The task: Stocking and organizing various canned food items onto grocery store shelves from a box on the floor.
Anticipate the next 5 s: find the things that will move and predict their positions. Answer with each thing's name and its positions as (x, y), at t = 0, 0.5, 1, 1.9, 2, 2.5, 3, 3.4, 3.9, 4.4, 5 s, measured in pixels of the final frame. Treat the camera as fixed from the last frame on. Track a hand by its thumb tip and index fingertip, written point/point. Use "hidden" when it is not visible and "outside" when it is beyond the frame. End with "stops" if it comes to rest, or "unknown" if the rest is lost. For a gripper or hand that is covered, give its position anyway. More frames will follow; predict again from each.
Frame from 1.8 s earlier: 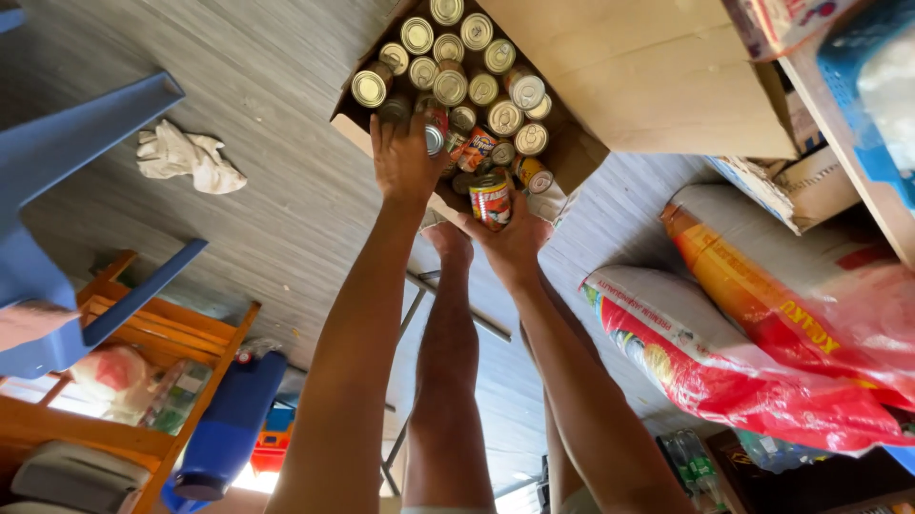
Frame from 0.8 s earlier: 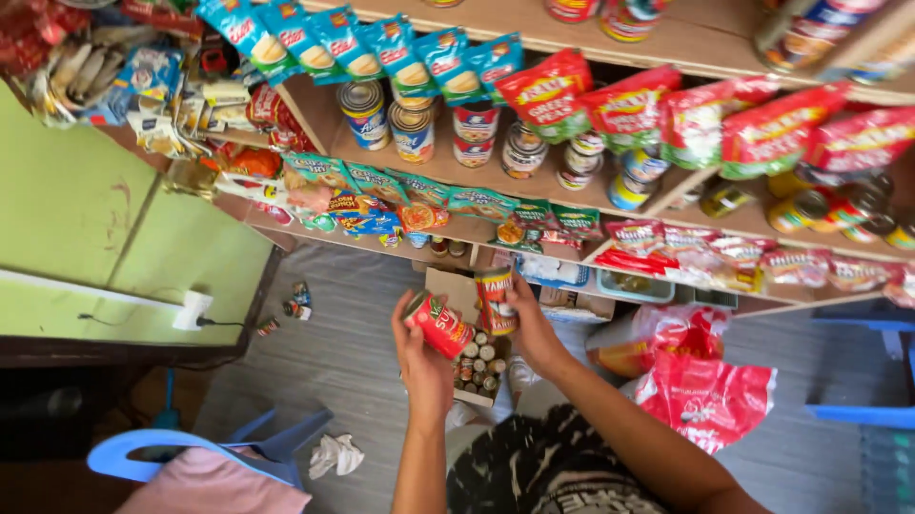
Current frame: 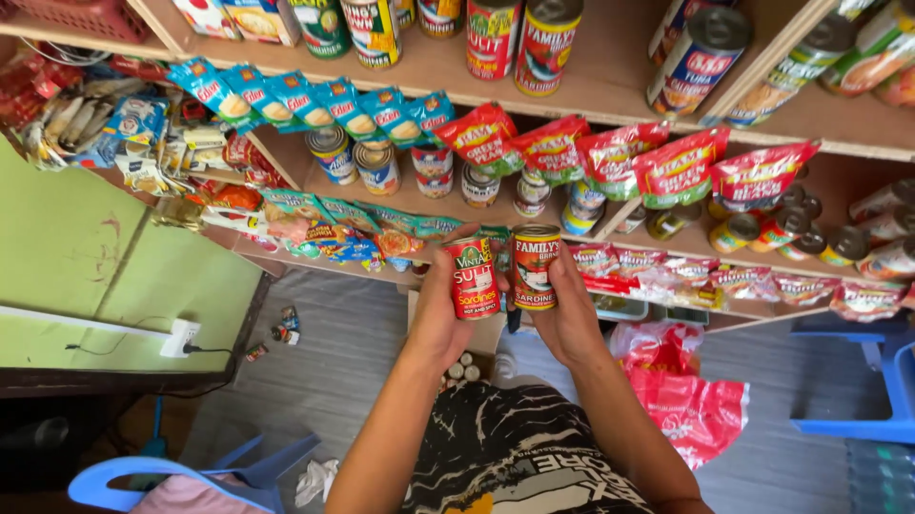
red Sulit sardines can: (473, 276) (481, 232) (545, 268) (497, 269) (502, 272) (561, 280) (589, 277) (593, 278) (586, 277) (593, 249) (468, 37)
red and yellow Family's sardines can: (536, 267) (567, 237) (561, 219) (529, 226) (528, 215) (515, 198) outside outside outside outside outside
left hand: (441, 247)/(476, 225) (470, 215)/(478, 184) (573, 303)/(564, 233) (477, 265)/(514, 222) (487, 271)/(514, 226) (515, 217)/(491, 180) outside outside outside (618, 129)/(570, 60) (500, 74)/outside
right hand: (557, 258)/(532, 236) (584, 232)/(554, 206) (563, 241)/(570, 205) (532, 294)/(561, 247) (512, 312)/(543, 256) (546, 318)/(573, 242) (573, 312)/(597, 246) (575, 313)/(602, 249) (569, 311)/(595, 250) (571, 286)/(601, 226) (549, 266)/(581, 212)

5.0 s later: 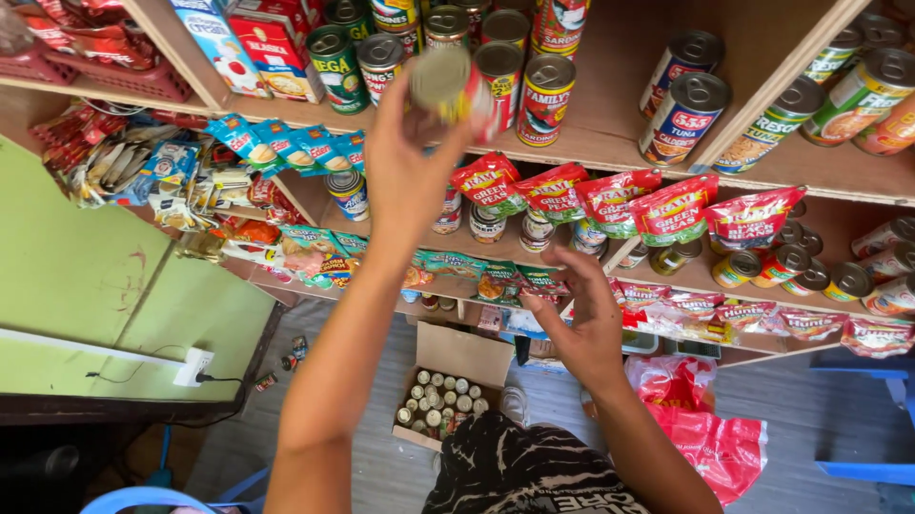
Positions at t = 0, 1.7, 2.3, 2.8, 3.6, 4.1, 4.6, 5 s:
white and orange Century tuna can: hidden hidden hidden hidden (434, 357) (468, 351) (476, 357) (473, 363)
left hand: (477, 127)/(428, 60) outside (468, 350)/(455, 317) (445, 443)/(429, 420) (447, 430)/(433, 418) (449, 392)/(447, 390) (451, 398)/(447, 395) (447, 396)/(437, 382)
right hand: (528, 302)/(557, 252) (536, 328)/(537, 301) (481, 363)/(481, 343) (477, 435)/(470, 419) (465, 415)/(461, 391) (477, 374)/(475, 350) (480, 369)/(477, 350) (480, 375)/(479, 359)

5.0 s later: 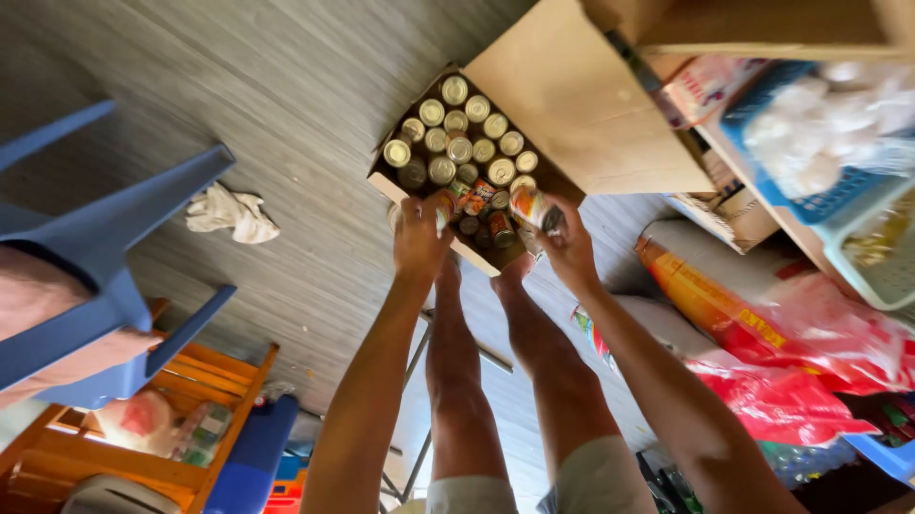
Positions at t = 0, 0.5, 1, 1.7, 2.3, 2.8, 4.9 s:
red and yellow Family's sardines can: (439, 213) (455, 422) hidden hidden hidden hidden hidden
white and orange Century tuna can: (535, 208) (661, 475) hidden hidden hidden hidden hidden
left hand: (446, 235)/(436, 201) (458, 501)/(390, 446) unknown
right hand: (532, 232)/(545, 199) (702, 488)/(674, 398) unknown

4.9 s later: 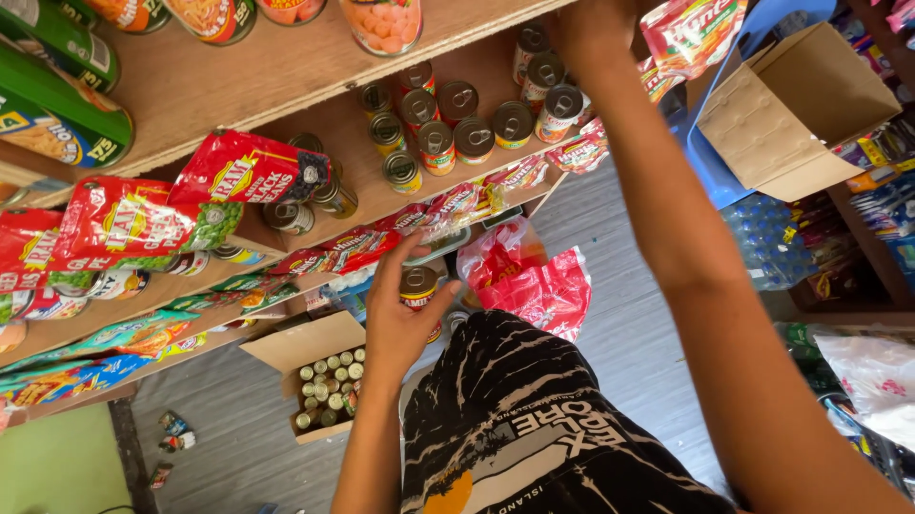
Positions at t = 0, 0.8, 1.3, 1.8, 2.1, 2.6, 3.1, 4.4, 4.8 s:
red and yellow Family's sardines can: (419, 294) (282, 354) outside outside outside outside hidden hidden hidden
left hand: (459, 287)/(421, 233) (291, 385)/(221, 364) outside outside outside (28, 416)/outside (260, 490)/(271, 500) (351, 363)/(341, 364) (331, 350)/(323, 346)
right hand: (539, 19)/(561, 4) (326, 379)/(296, 320) (236, 389)/(193, 327) (270, 389)/(230, 343) (270, 392)/(230, 348) (282, 404)/(254, 380) (336, 390)/(340, 390) (362, 363)/(365, 361) (370, 351)/(370, 349)

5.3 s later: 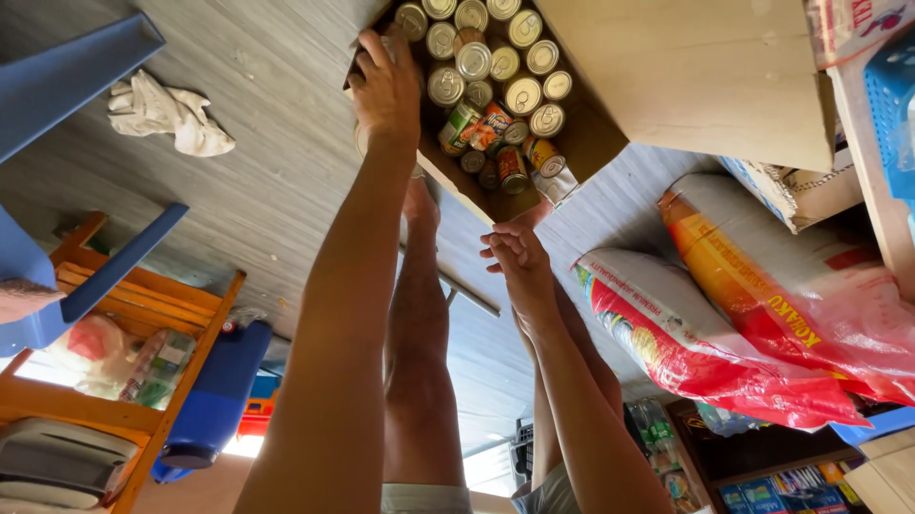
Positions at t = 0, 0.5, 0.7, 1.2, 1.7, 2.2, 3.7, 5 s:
Holiday Carne Norte can: (387, 47) (419, 62) (462, 124) (540, 222) (587, 224) (565, 234) hidden hidden
small red and yellow can with barcode: (510, 168) (510, 168) (510, 168) (510, 168) (527, 167) (534, 196) hidden hidden
left hand: (397, 84)/(388, 24) (422, 78)/(397, 40) (443, 111)/(429, 102) (508, 176)/(495, 176) (542, 195)/(528, 175) (528, 216)/(523, 191) unknown
right hand: (494, 239)/(493, 230) (498, 235)/(495, 225) (513, 231)/(513, 217) (553, 228)/(547, 222) (615, 238)/(581, 232) (593, 242)/(565, 237) unknown

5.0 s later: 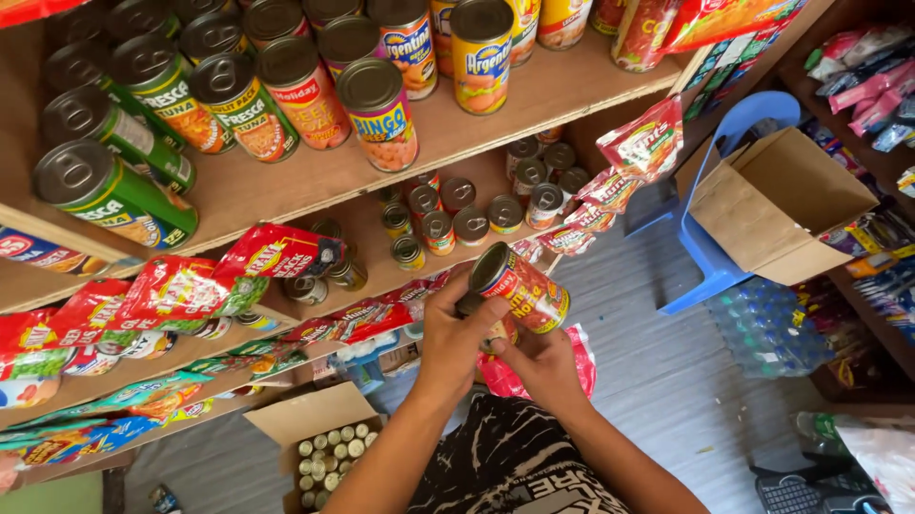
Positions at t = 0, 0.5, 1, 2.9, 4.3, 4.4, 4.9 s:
Holiday Carne Norte can: (520, 288) (481, 244) (489, 232) hidden hidden hidden hidden
small red and yellow can with barcode: (489, 323) (546, 291) (550, 289) (584, 299) (577, 290) (581, 286) (590, 257)
left hand: (508, 303)/(504, 271) (464, 245)/(475, 222) (458, 211)/(456, 172) outside outside outside (610, 276)/(589, 208)
right hand: (495, 348)/(502, 301) (565, 292)/(537, 273) (567, 283)/(541, 263) (602, 290)/(573, 273) (593, 283)/(570, 260) (593, 277)/(568, 257) (591, 262)/(617, 200)

